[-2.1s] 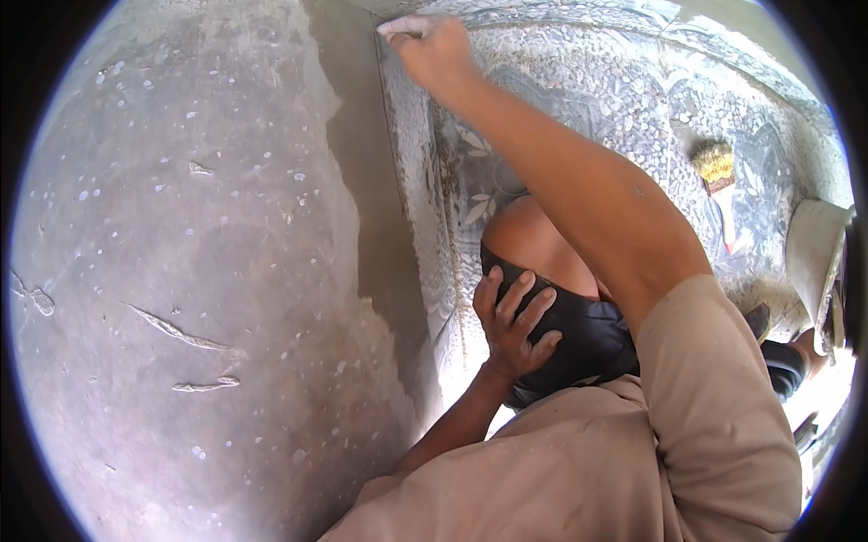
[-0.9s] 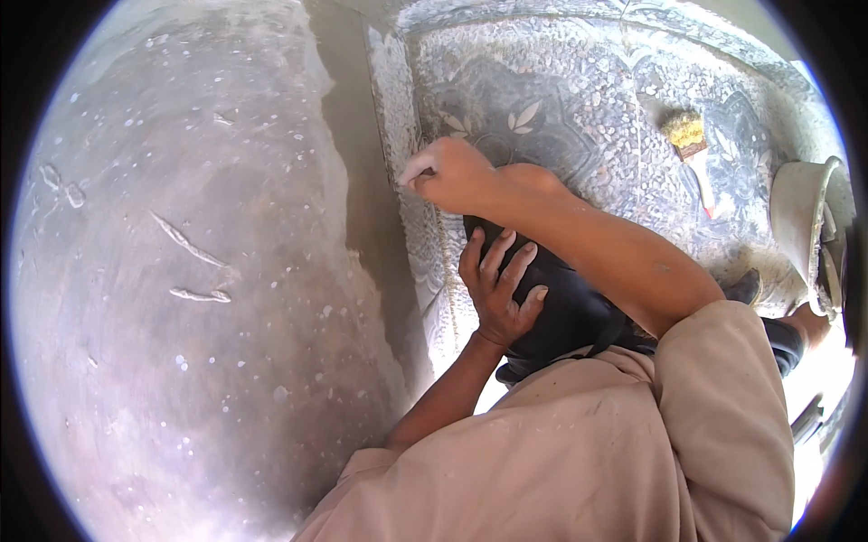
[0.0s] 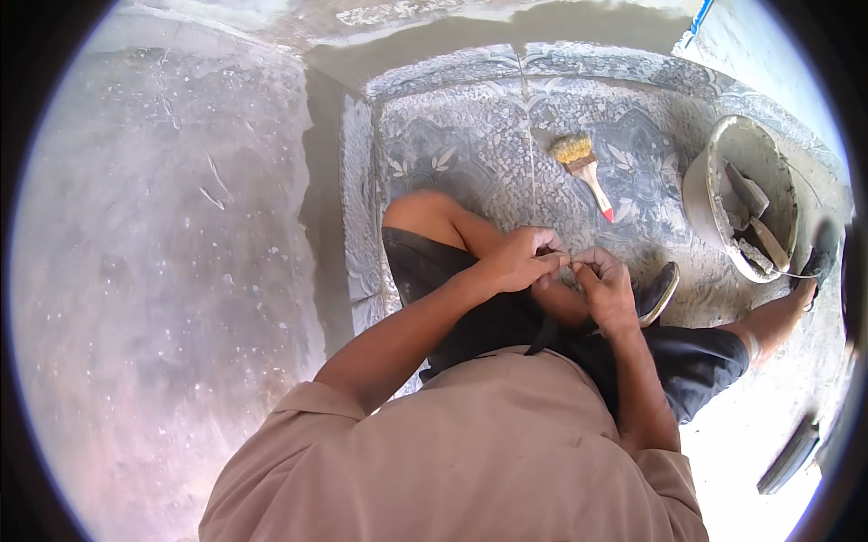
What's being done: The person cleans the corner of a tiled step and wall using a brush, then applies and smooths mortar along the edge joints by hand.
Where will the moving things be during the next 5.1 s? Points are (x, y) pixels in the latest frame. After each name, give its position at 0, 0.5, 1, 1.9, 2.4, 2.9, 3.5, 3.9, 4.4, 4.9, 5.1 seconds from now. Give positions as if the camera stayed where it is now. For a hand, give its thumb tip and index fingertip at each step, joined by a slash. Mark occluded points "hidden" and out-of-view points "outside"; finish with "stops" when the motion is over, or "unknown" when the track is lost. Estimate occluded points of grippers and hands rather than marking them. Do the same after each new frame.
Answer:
small gray scraping piece: (567, 264) (620, 239) (603, 231) hidden hidden hidden hidden hidden hidden hidden hidden
left hand: (563, 256)/(561, 260) (565, 236)/(570, 231) (467, 147)/(457, 148) (426, 164)/(419, 149) (422, 163)/(417, 144) stops
right hand: (575, 266)/(574, 270) (626, 244)/(623, 244) (605, 234)/(604, 238) (348, 92)/(348, 97) (352, 87)/(350, 92) (348, 87)/(348, 93) (352, 90)/(351, 93) (354, 89)/(353, 91) (351, 84)/(350, 86) (363, 80)/(361, 81) (359, 87)/(356, 89)

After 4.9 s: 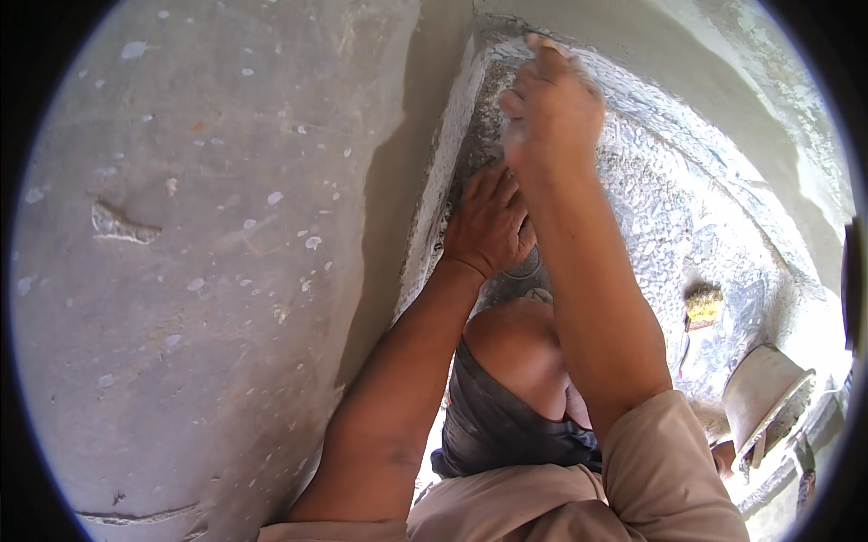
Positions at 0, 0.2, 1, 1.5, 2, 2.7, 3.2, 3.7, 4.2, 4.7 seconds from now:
small gray scraping piece: hidden hidden hidden hidden hidden (528, 46) (551, 39) (598, 63) (566, 49) (614, 67)
right hand: (544, 41)/(534, 39) (524, 48)/(515, 48) (536, 49)/(530, 51) (523, 42)/(521, 43) (532, 40)/(523, 40) (537, 50)/(530, 50) (564, 49)/(550, 49) (610, 69)/(599, 67) (578, 56)/(563, 54) (631, 78)/(614, 77)

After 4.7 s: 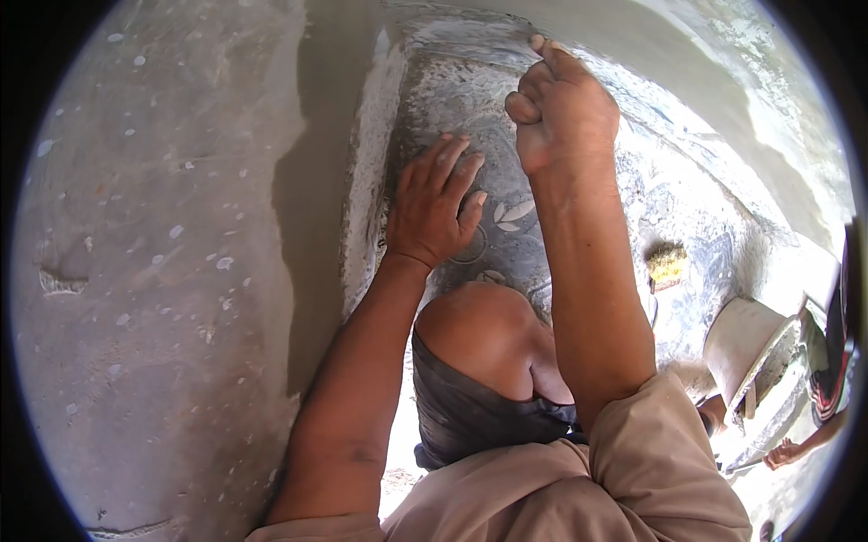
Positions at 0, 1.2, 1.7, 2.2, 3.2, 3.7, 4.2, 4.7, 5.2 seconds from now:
small gray scraping piece: (532, 35) (617, 69) (654, 92) (691, 120) hidden hidden hidden hidden hidden
right hand: (551, 44)/(533, 45) (637, 81)/(618, 76) (672, 105)/(655, 98) (702, 132)/(690, 125) (682, 376)/(676, 362) (681, 414)/(674, 396) (713, 407)/(705, 404) (689, 338)/(695, 326) (740, 304)/(734, 302)

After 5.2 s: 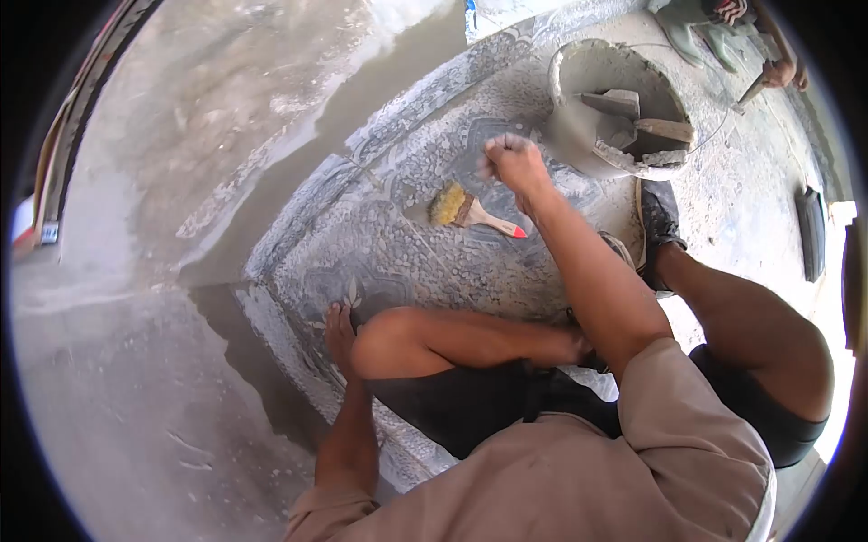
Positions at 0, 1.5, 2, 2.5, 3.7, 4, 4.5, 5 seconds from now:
small gray scraping piece: hidden hidden hidden (444, 69) hidden hidden hidden (418, 82)
right hand: (484, 143)/(482, 150) (472, 57)/(470, 59) (468, 60)/(466, 61) (449, 74)/(448, 74) (465, 61)/(465, 58) (466, 60)/(466, 55) (449, 71)/(448, 65) (419, 90)/(419, 88)

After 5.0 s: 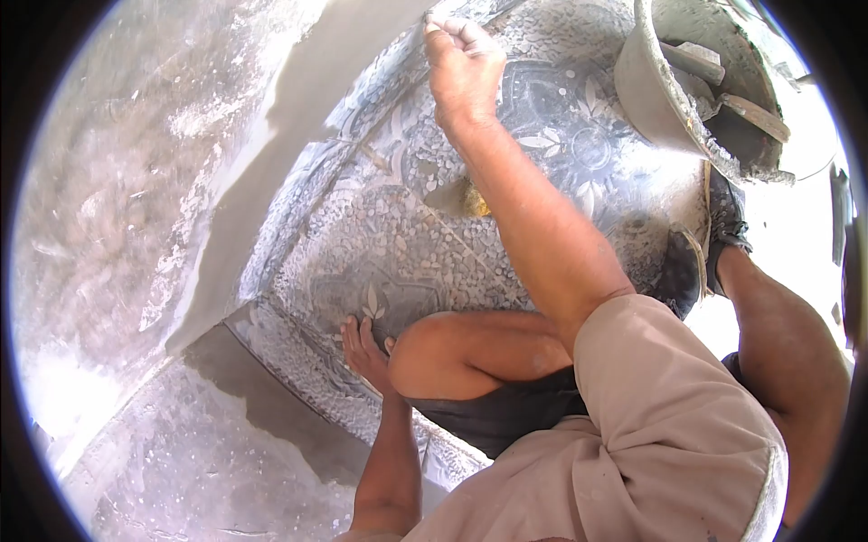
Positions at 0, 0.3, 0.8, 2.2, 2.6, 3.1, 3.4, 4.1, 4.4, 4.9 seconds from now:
small gray scraping piece: (426, 18) (428, 25) (405, 33) (309, 146) (342, 113) (302, 154) (283, 187) hidden hidden hidden
right hand: (428, 29)/(427, 27) (427, 36)/(421, 34) (406, 47)/(404, 43) (311, 161)/(306, 155) (342, 129)/(339, 123) (303, 167)/(303, 158) (286, 199)/(285, 192) (325, 253)/(329, 239) (246, 316)/(255, 314) (235, 320)/(237, 324)

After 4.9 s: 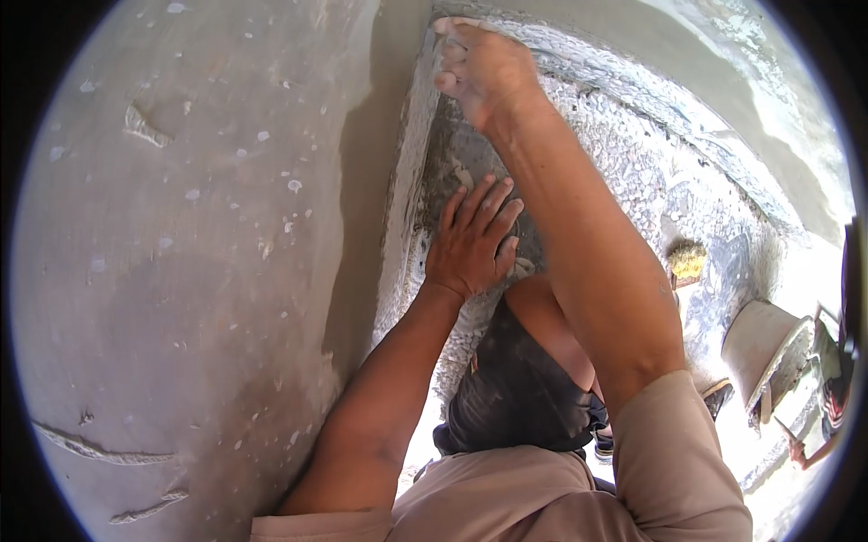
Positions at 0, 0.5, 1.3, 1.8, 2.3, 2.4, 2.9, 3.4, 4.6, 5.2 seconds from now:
small gray scraping piece: hidden hidden hidden hidden hidden hidden (508, 24) (560, 39) (652, 77) (690, 104)
right hand: (452, 24)/(439, 28) (445, 20)/(431, 26) (440, 18)/(435, 23) (450, 14)/(440, 22) (450, 32)/(443, 35) (466, 29)/(458, 32) (520, 29)/(514, 32) (578, 42)/(562, 44) (669, 88)/(651, 82) (702, 113)/(687, 107)

